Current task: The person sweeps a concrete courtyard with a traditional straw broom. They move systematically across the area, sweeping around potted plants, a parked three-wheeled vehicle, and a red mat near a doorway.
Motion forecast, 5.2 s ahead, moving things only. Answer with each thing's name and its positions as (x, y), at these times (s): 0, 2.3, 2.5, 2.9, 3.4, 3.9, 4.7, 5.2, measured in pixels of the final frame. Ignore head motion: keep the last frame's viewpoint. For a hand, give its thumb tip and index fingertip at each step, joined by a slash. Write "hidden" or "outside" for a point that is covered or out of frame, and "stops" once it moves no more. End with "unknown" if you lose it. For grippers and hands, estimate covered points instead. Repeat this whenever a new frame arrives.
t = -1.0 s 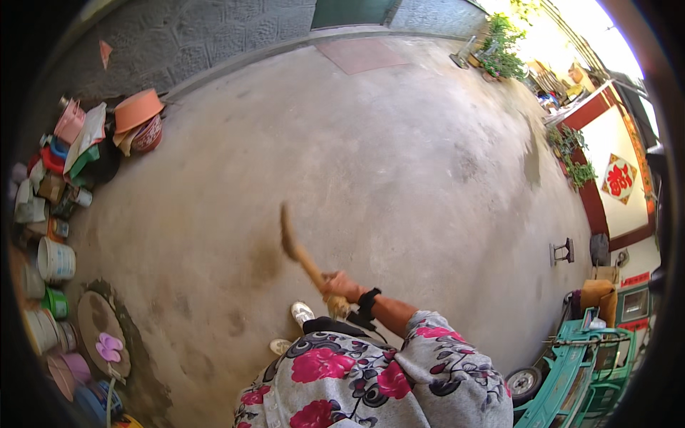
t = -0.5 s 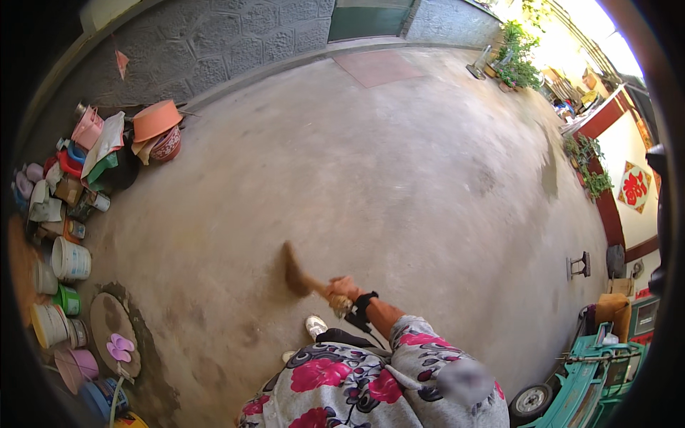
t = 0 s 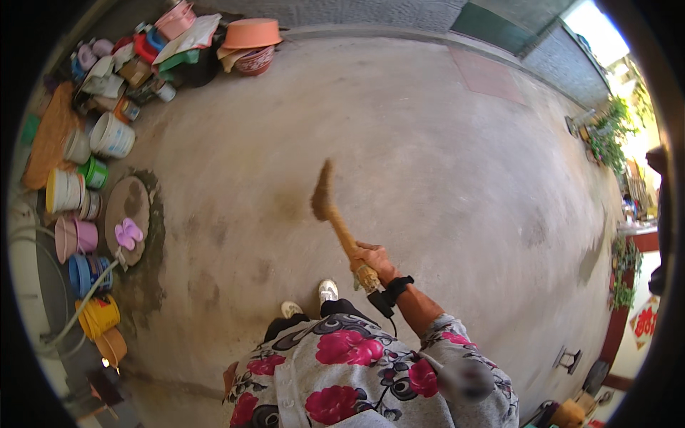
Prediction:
straw broom: (335, 219) (299, 123) (309, 124) (272, 112) (214, 120) (247, 72) (200, 84) (303, 66)
right hand: (353, 262)/(352, 252) (339, 126)/(340, 124) (346, 142)/(349, 140) (304, 137)/(302, 128) (246, 123)/(245, 120) (251, 84)/(259, 83) (221, 94)/(221, 95) (293, 86)/(298, 88)

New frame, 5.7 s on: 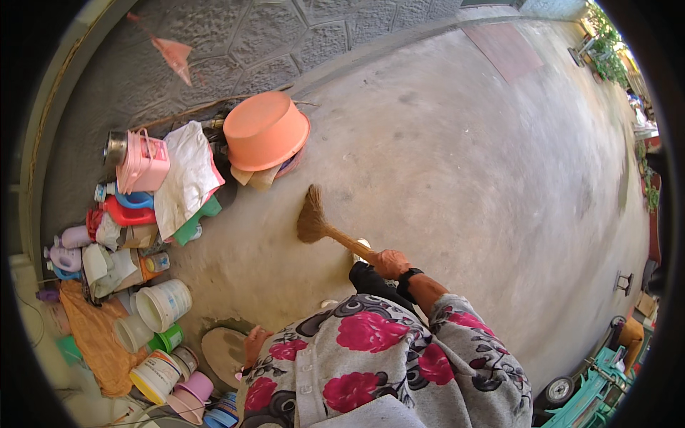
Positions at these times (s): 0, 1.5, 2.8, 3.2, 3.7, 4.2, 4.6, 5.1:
straw broom: (332, 232) (421, 145) (378, 66) (418, 52) (460, 58) (482, 80) (503, 116) (467, 166)
left hand: (262, 331)/(267, 330) (265, 205)/(263, 203) (279, 136)/(276, 139) (287, 122)/(280, 123) (303, 89)/(297, 90) (337, 52)/(332, 56) (331, 62)/(327, 64) (340, 52)/(337, 55)
right hand: (379, 265)/(374, 257) (453, 181)/(452, 176) (405, 83)/(402, 87) (448, 67)/(448, 69) (466, 83)/(465, 86) (498, 98)/(496, 101) (503, 150)/(503, 154) (478, 167)/(478, 170)

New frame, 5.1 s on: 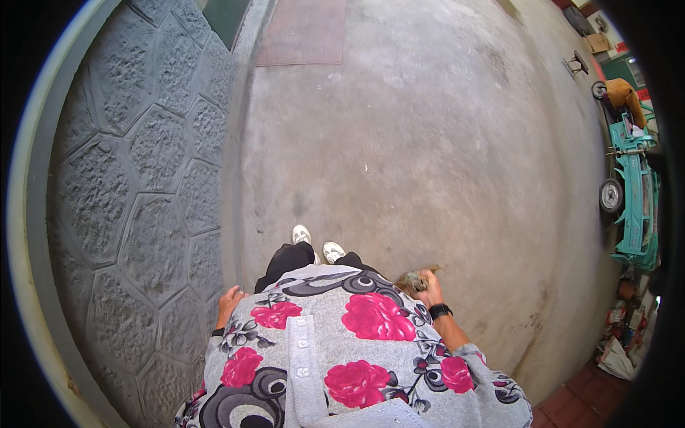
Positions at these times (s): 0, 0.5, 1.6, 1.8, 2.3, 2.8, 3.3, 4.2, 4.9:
straw broom: (413, 281) (399, 185) (409, 181) (418, 151) (470, 220) (466, 172) (443, 131) (401, 79) (403, 99)
left hand: (238, 294)/(236, 288) (235, 268)/(231, 260) (212, 219)/(211, 219) (217, 199)/(217, 199) (234, 177)/(236, 179) (271, 170)/(269, 170) (255, 174)/(250, 175) (267, 198)/(259, 202) (271, 212)/(265, 218)
right hand: (421, 270)/(424, 273) (416, 185)/(410, 185) (415, 172)/(416, 177) (424, 160)/(423, 163) (463, 233)/(463, 236) (445, 161)/(449, 166) (449, 159)/(449, 160) (427, 119)/(425, 115) (428, 107)/(425, 110)

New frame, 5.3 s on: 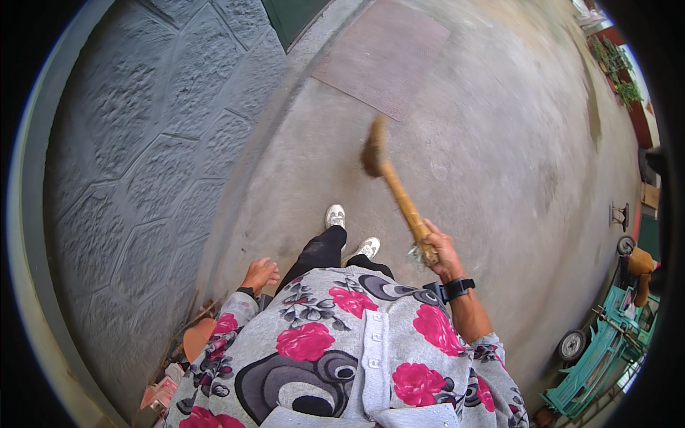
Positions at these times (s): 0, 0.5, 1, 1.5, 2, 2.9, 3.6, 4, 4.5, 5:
straw broom: (392, 180) (363, 193) (400, 180) (239, 202) (257, 232) (251, 201) (268, 144) (297, 120) (323, 156) (325, 106)
left hand: (273, 264)/(270, 258) (271, 259)/(267, 253) (327, 231)/(325, 225) (262, 216)/(266, 219) (264, 252)/(273, 254) (263, 234)/(261, 231) (269, 190)/(270, 178) (302, 152)/(300, 149) (336, 182)/(332, 183) (322, 135)/(314, 129)
right hand: (424, 237)/(422, 219) (412, 220)/(408, 212) (423, 222)/(420, 210) (423, 247)/(419, 239) (433, 265)/(430, 257) (432, 271)/(431, 263) (427, 274)/(427, 267) (456, 248)/(453, 241) (463, 262)/(458, 256) (479, 255)/(473, 249)

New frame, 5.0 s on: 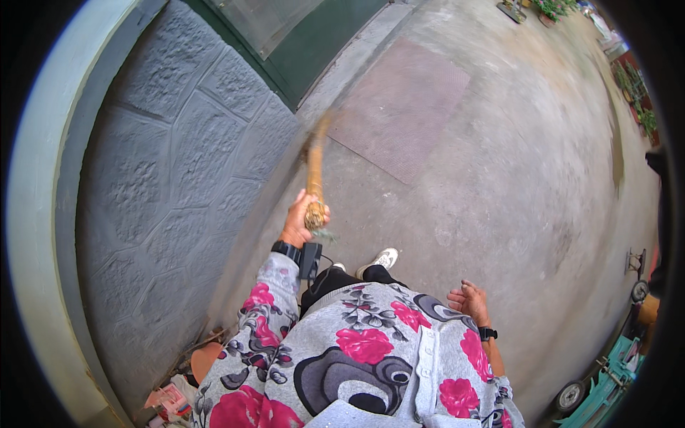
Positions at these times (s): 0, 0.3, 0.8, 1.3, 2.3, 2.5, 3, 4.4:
straw broom: (315, 169) (315, 165) (326, 164) (342, 180) (326, 199) (306, 216) (419, 222) (386, 112)
left hand: (313, 196)/(308, 188) (330, 173)/(329, 176) (341, 174)/(341, 178) (316, 201)/(322, 199) (311, 229)/(315, 224) (308, 223)/(308, 227) (392, 225)/(401, 235) (387, 131)/(384, 131)
right hand: (465, 287)/(462, 281) (464, 306)/(461, 300) (464, 319)/(462, 313) (459, 309)/(459, 302) (445, 316)/(444, 311) (451, 310)/(450, 304) (458, 318)/(456, 312) (456, 338)/(455, 334)

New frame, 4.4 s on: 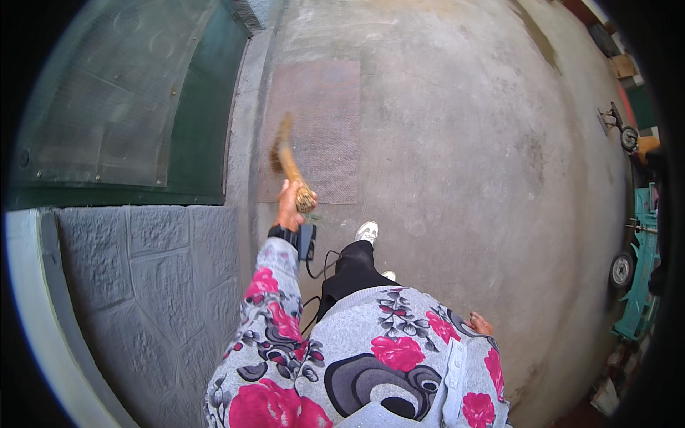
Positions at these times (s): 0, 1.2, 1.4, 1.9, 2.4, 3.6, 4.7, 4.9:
straw broom: (289, 164) (402, 219) (407, 195) (494, 248) (470, 357) (472, 374) (519, 359) (514, 371)
left hand: (300, 182)/(298, 183) (373, 195)/(378, 210) (384, 173)/(385, 185) (468, 261)/(461, 266) (348, 227)/(350, 220) (401, 215)/(401, 207) (452, 206)/(449, 197) (464, 209)/(457, 201)
right hand: (474, 319)/(472, 312) (451, 340)/(448, 335) (454, 340)/(451, 335) (476, 285)/(457, 280) (460, 352)/(457, 355) (459, 368)/(456, 371) (507, 370)/(505, 368) (507, 371)/(505, 372)

